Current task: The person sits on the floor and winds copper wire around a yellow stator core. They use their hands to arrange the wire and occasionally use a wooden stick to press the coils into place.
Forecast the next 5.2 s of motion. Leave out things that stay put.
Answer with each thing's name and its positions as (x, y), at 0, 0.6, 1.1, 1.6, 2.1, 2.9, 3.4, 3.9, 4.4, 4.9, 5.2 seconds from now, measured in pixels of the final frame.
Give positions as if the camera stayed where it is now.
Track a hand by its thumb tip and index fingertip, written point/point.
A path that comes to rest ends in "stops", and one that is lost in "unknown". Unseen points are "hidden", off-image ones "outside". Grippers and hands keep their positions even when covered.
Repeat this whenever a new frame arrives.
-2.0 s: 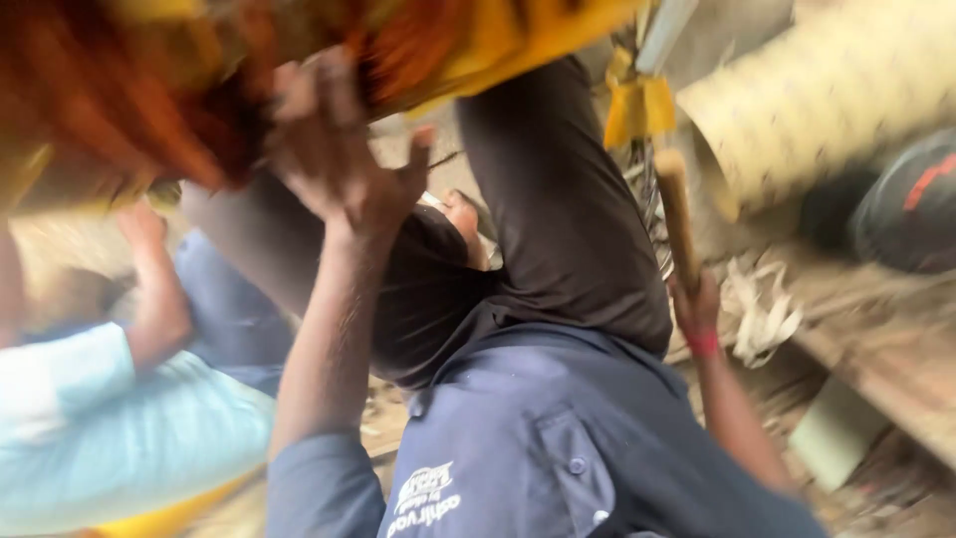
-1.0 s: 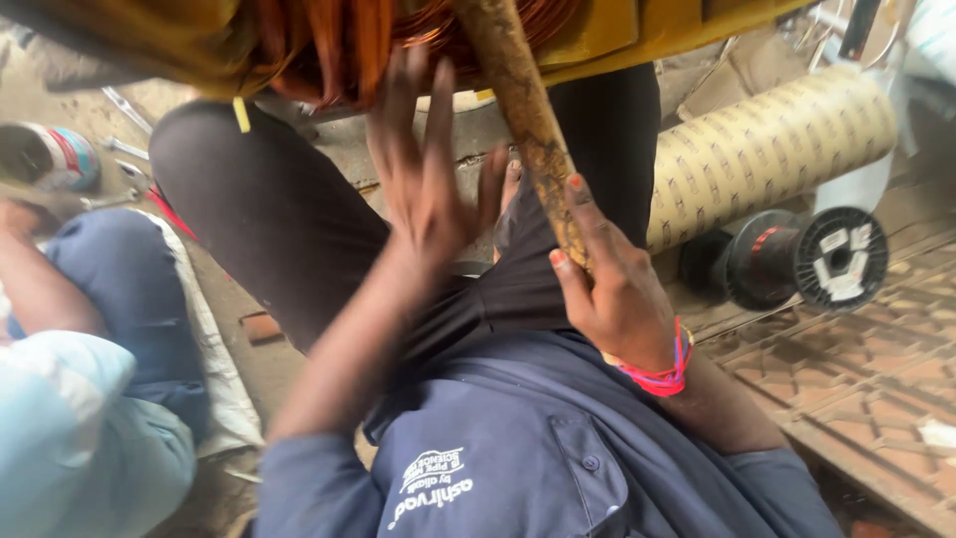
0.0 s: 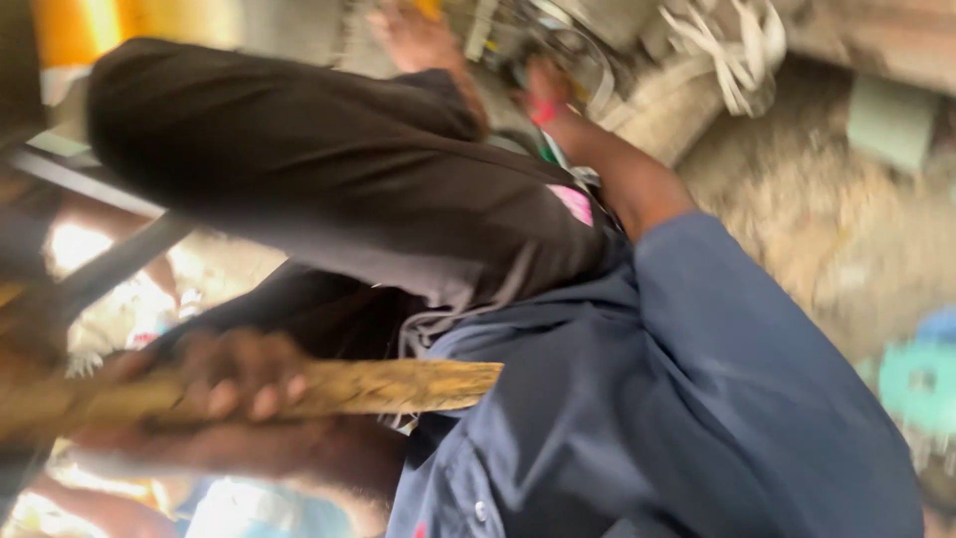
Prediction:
wooden stick: (254, 392) (223, 297) (226, 259) (250, 250) (242, 286) (263, 134) outside hidden hidden hidden hidden
hammer with blue-grey handle: hidden (582, 109) outside (277, 248) (257, 206) (315, 225) outside hidden hidden hidden hidden
left hand: (90, 440)/(124, 364) (117, 320)/(186, 228) (97, 283)/(172, 190) (167, 276)/(238, 189) (67, 311)/(153, 206) (256, 180)/(263, 92) (151, 134)/(28, 117) (73, 123)/outside (64, 143)/outside (57, 168)/outside (57, 172)/outside
right hand: (501, 79)/(525, 40) (603, 164)/(584, 87) (103, 305)/outside (359, 220)/(322, 73) (421, 162)/outside (407, 273)/(353, 60) (564, 10)/outside (523, 52)/(539, 29) outside (239, 266)/(200, 272) (81, 322)/outside

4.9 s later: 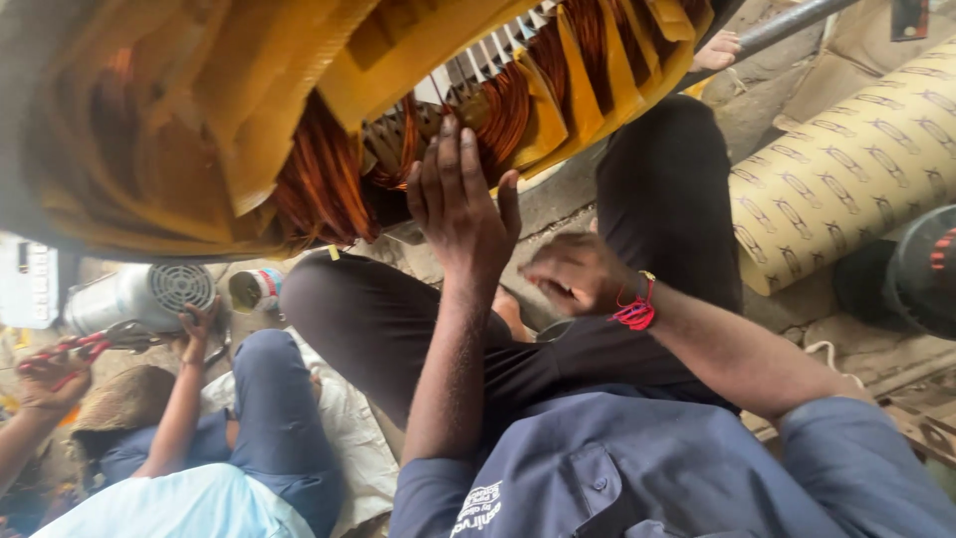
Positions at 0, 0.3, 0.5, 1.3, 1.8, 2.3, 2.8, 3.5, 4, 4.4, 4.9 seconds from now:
copper wire coil: (406, 161) (405, 167) (400, 167) (402, 168) (404, 167) (405, 170) (422, 128) (431, 148) (427, 142) (444, 148) (423, 131)
left hand: (507, 169)/(463, 132) (495, 171)/(459, 136) (498, 175)/(453, 148) (497, 176)/(453, 146) (491, 173)/(458, 145) (454, 207)/(443, 182) (436, 132)/(413, 102) (448, 138)/(438, 119) (470, 137)/(441, 114) (468, 138)/(447, 125) (474, 140)/(441, 108)
right hand: (521, 272)/(513, 256) (499, 223)/(498, 186) (432, 194)/(430, 137) (429, 203)/(441, 139) (426, 211)/(447, 139) (443, 214)/(445, 138) (444, 209)/(440, 132) (490, 155)/(472, 124) (480, 147)/(469, 99) (483, 164)/(471, 103) (490, 157)/(470, 98)

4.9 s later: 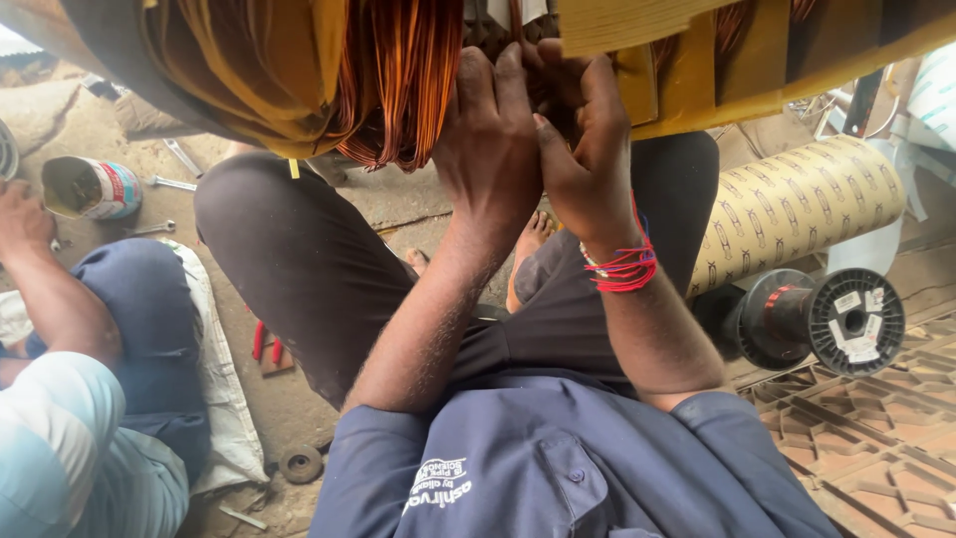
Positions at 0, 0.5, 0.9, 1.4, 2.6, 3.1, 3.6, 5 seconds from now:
copper wire coil: (520, 60) (519, 51) (515, 50) (519, 105) (523, 106) (515, 100) (507, 100) (481, 95)
left hand: (515, 93)/(500, 43) (515, 101)/(502, 46) (518, 95)/(502, 47) (511, 76)/(493, 59) (505, 67)/(488, 58) (493, 65)/(476, 55) (491, 67)/(478, 55) (526, 118)/(507, 60)
right hand: (536, 118)/(546, 46) (539, 105)/(558, 35) (539, 103)/(560, 53) (533, 124)/(533, 86) (538, 126)/(553, 74) (532, 140)/(552, 69) (506, 139)/(524, 72) (551, 100)/(557, 62)

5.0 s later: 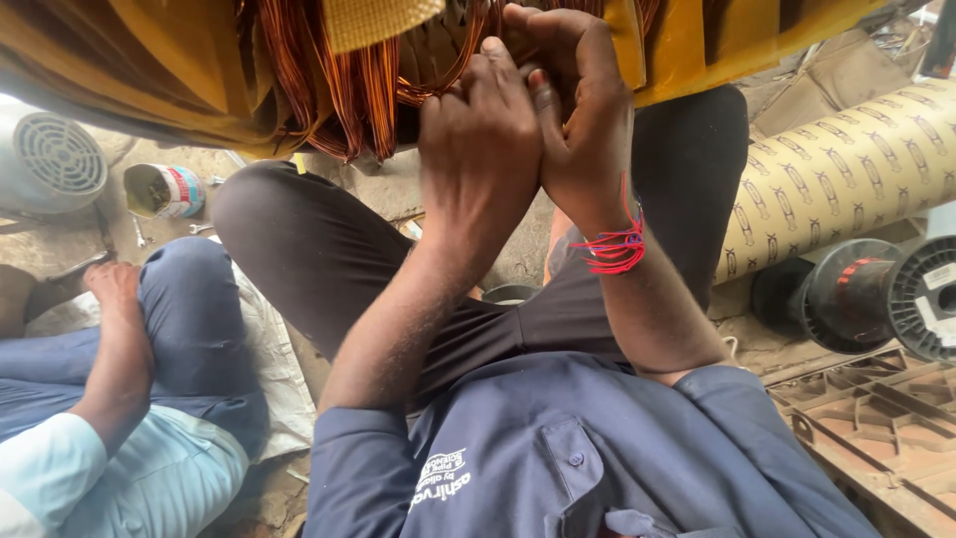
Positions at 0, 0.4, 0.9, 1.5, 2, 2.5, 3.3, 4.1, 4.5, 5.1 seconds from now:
copper wire coil: (460, 72) (452, 77) (450, 76) (448, 93) (451, 91) (464, 80) (458, 76) (450, 87) (454, 78) (444, 81)
left hand: (515, 91)/(486, 31) (529, 95)/(486, 30) (538, 107)/(476, 32) (545, 113)/(486, 34) (539, 111)/(502, 53) (525, 115)/(496, 54) (537, 125)/(493, 47) (540, 140)/(491, 57) (539, 125)/(487, 43) (531, 122)/(478, 48)
right hand: (534, 68)/(532, 26) (533, 77)/(534, 34) (533, 92)/(525, 29) (541, 107)/(551, 13) (539, 109)/(532, 50) (521, 130)/(501, 55) (504, 125)/(488, 48) (509, 119)/(493, 56) (500, 116)/(482, 41) (499, 109)/(486, 49)

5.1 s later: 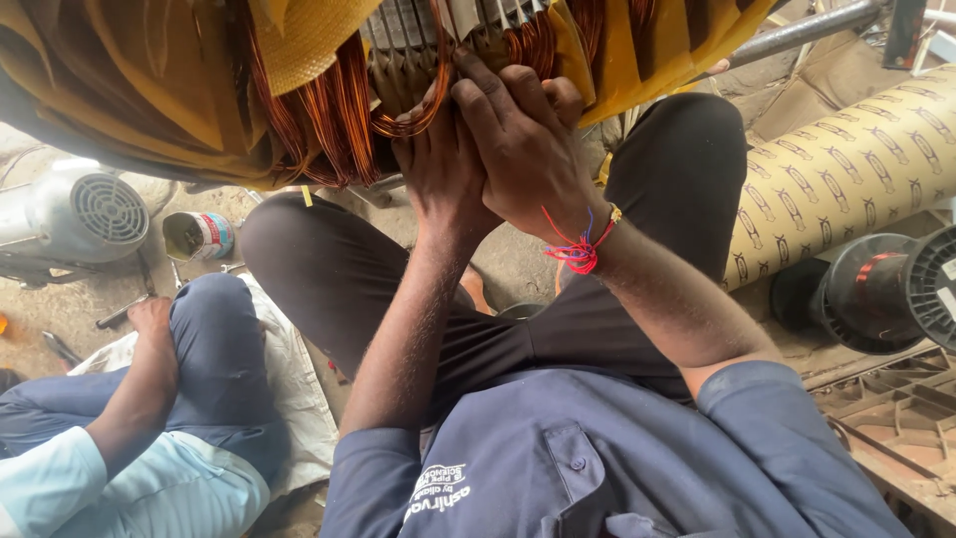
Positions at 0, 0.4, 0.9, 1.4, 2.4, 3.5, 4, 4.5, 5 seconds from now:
copper wire coil: (430, 111) (428, 111) (430, 111) (430, 113) (429, 114) (438, 116) (432, 107) (446, 37) (457, 50)
left hand: (515, 141)/(459, 80) (517, 138)/(458, 77) (519, 143)/(461, 80) (519, 141)/(461, 79) (516, 140)/(458, 80) (511, 146)/(465, 86) (495, 163)/(468, 101) (467, 45)/(450, 8) (460, 61)/(457, 40)
right hand: (477, 131)/(461, 80) (479, 131)/(460, 77) (481, 137)/(461, 80) (485, 133)/(465, 82) (487, 136)/(466, 81) (493, 138)/(479, 88) (482, 146)/(470, 89) (458, 138)/(469, 53) (468, 135)/(469, 61)

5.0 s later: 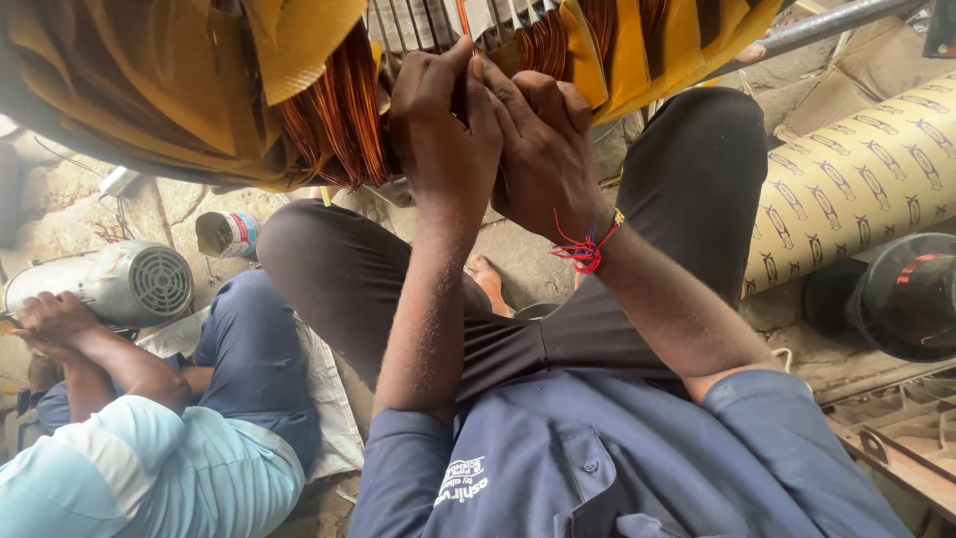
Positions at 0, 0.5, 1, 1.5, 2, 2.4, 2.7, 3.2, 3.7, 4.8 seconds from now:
copper wire coil: (466, 52) (468, 61) (477, 71) (498, 99) (498, 114) (484, 111) (491, 118) (492, 123) (494, 129) (502, 123)
left hand: (470, 63)/(466, 42) (471, 62)/(465, 45) (473, 76)/(469, 59) (480, 86)/(469, 60) (487, 104)/(470, 69) (489, 124)/(466, 78) (496, 139)/(470, 87) (503, 149)/(493, 128) (489, 136)/(470, 86) (511, 147)/(467, 84)
right hand: (478, 136)/(478, 62) (487, 139)/(477, 66) (493, 138)/(480, 91) (523, 128)/(497, 65) (498, 131)/(482, 82) (486, 139)/(476, 88) (500, 150)/(483, 93) (514, 157)/(487, 103) (510, 152)/(484, 85) (529, 152)/(510, 103)

